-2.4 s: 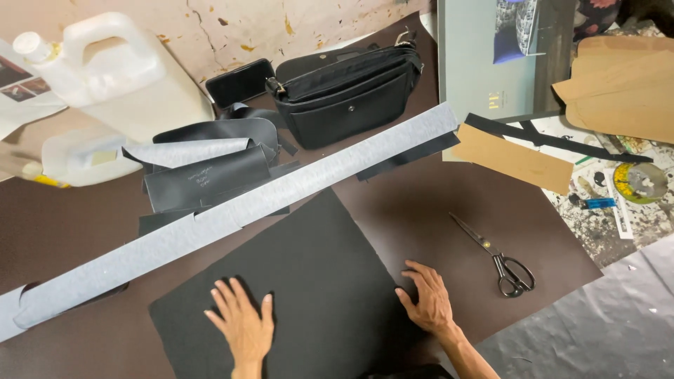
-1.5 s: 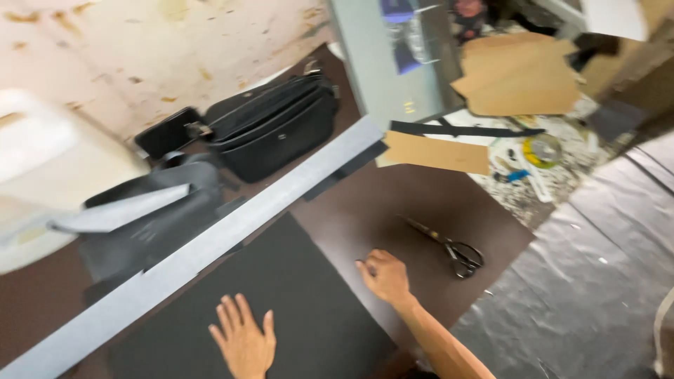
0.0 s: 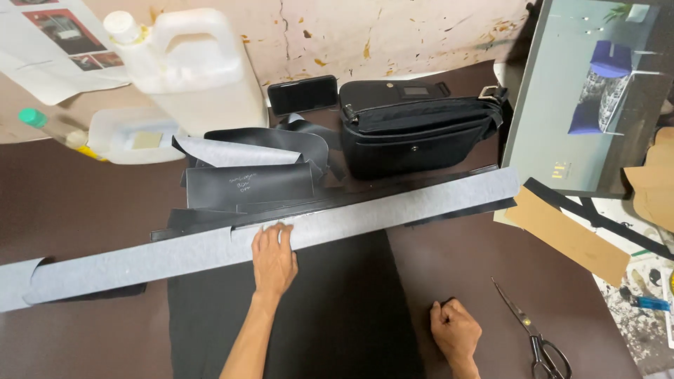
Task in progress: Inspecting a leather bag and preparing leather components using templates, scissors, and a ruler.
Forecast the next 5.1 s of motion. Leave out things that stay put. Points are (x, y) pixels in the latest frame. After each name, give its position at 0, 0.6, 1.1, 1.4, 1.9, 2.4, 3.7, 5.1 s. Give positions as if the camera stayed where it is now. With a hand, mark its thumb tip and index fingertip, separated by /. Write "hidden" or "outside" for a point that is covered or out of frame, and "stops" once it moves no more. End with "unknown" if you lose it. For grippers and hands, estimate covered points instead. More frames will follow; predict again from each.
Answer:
black leather bag: (417, 132) (417, 132) (409, 131) (417, 138) (365, 352) (355, 360) (343, 373) (336, 362)
long gray-backed leather strip: (258, 240) (262, 249) (255, 257) (253, 256) (247, 261) stops
left hand: (288, 253)/(291, 226) (282, 260)/(290, 244) (283, 266)/(288, 246) (291, 269)/(288, 244) (371, 365)/(319, 295) (324, 370)/(319, 341) (319, 368)/(310, 374) (314, 374)/(293, 342)
right hand: (437, 304)/(447, 324) (437, 293)/(446, 316) (419, 113)/(421, 134) (434, 150)/(429, 142) (404, 343)/(393, 312) (385, 374)/(388, 333) (363, 375)/(370, 338) (362, 371)/(362, 339)

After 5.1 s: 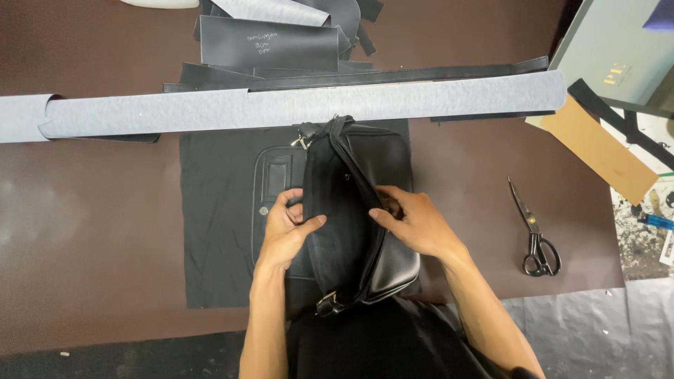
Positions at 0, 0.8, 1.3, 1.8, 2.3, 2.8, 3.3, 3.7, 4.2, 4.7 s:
black leather bag: (345, 216) (343, 216) (350, 215) (349, 216) (353, 222) (305, 175) (298, 193) (294, 194) (290, 184) (296, 190)
left hand: (325, 219)/(306, 193) (331, 215)/(321, 199) (325, 216)/(321, 206) (327, 212)/(299, 185) (334, 201)/(322, 207) (303, 224)/(301, 224) (290, 235)/(272, 229) (283, 211)/(261, 228) (277, 204)/(260, 227) (281, 222)/(267, 211)
right hand: (374, 211)/(376, 192) (372, 211)/(374, 191) (385, 207)/(388, 190) (382, 208)/(384, 190) (380, 209)/(384, 201) (346, 168)/(329, 162) (322, 189)/(306, 169) (323, 209)/(306, 180) (310, 202)/(301, 163) (431, 65)/(431, 54)

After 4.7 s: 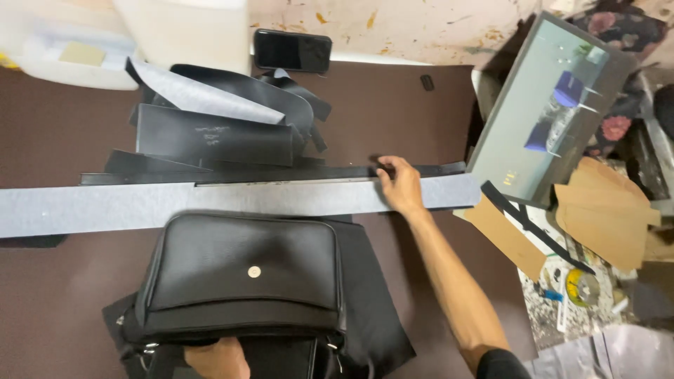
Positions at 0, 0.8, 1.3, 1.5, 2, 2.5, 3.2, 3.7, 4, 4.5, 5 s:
black leather bag: (244, 290) (258, 303) (261, 290) (264, 281) (249, 288) (246, 311) (261, 320) (264, 318) (260, 318) (247, 307) (248, 307)
long metal ruler: (247, 182) (223, 182) (217, 188) (230, 188) (314, 220) (526, 286) (546, 349) (408, 375) outside outside outside
left hand: (227, 331)/(209, 318) (237, 332)/(217, 335) (238, 318)/(230, 315) (237, 313)/(226, 312) (230, 310)/(233, 318) (240, 338)/(240, 345) (255, 354)/(236, 378) (256, 340)/(220, 311) (271, 345)/(237, 305) (265, 342)/(231, 304) (261, 321)/(238, 295)
right hand: (380, 171)/(379, 161) (345, 186)/(346, 175) (348, 193)/(345, 186) (357, 187)/(357, 185) (427, 286)/(442, 301) outside outside outside outside outside outside

